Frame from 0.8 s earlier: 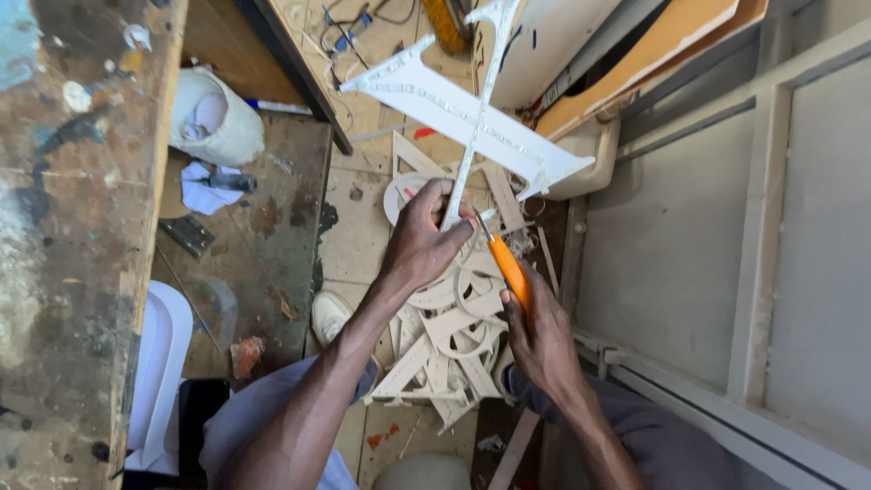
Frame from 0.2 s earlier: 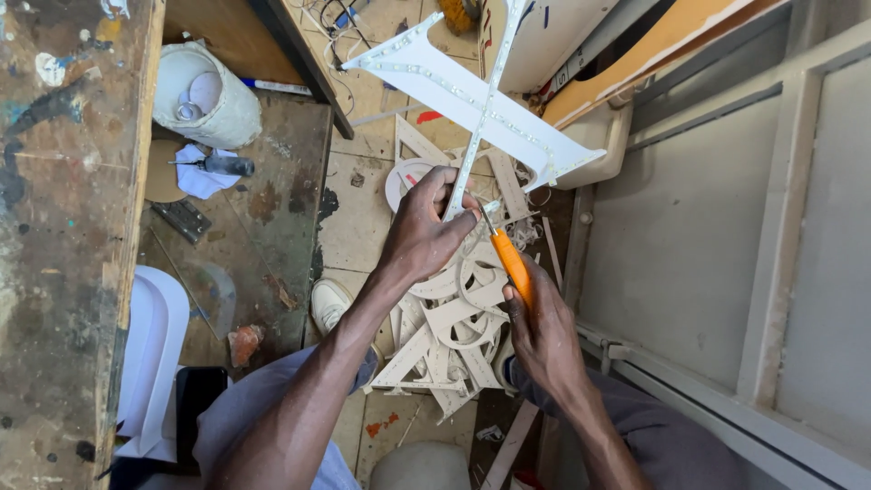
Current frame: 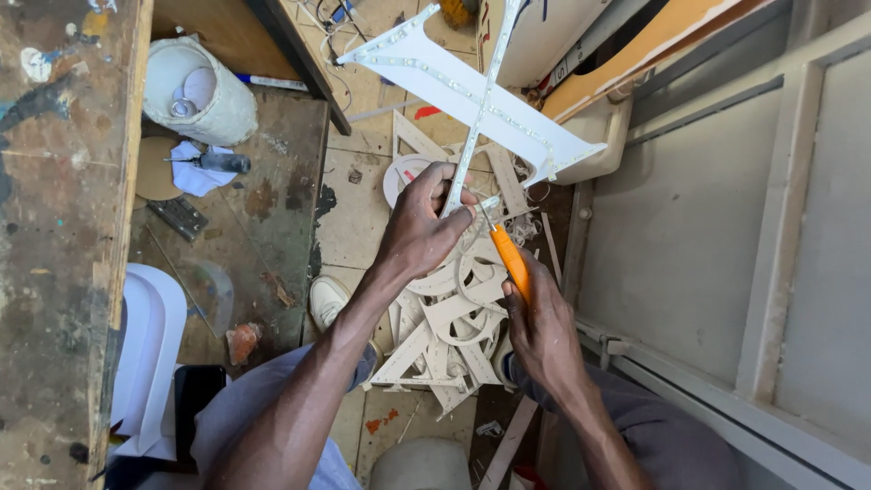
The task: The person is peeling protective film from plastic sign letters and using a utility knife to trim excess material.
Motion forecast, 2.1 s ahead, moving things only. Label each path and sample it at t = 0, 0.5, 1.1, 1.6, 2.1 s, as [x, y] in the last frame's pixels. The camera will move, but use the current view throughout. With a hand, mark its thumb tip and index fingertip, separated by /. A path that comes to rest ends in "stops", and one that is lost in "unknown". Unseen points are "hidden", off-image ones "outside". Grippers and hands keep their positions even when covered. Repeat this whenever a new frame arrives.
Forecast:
white plastic letter X with LED strips: [482, 105] [480, 123] [476, 113] [502, 123] [537, 156]
left hand: [466, 209]/[470, 180] [465, 219]/[467, 194] [460, 215]/[464, 184] [465, 217]/[473, 187] [473, 230]/[483, 196]
right hand: [506, 289]/[511, 253] [501, 289]/[509, 256] [508, 291]/[514, 256] [511, 295]/[514, 265] [515, 296]/[516, 275]

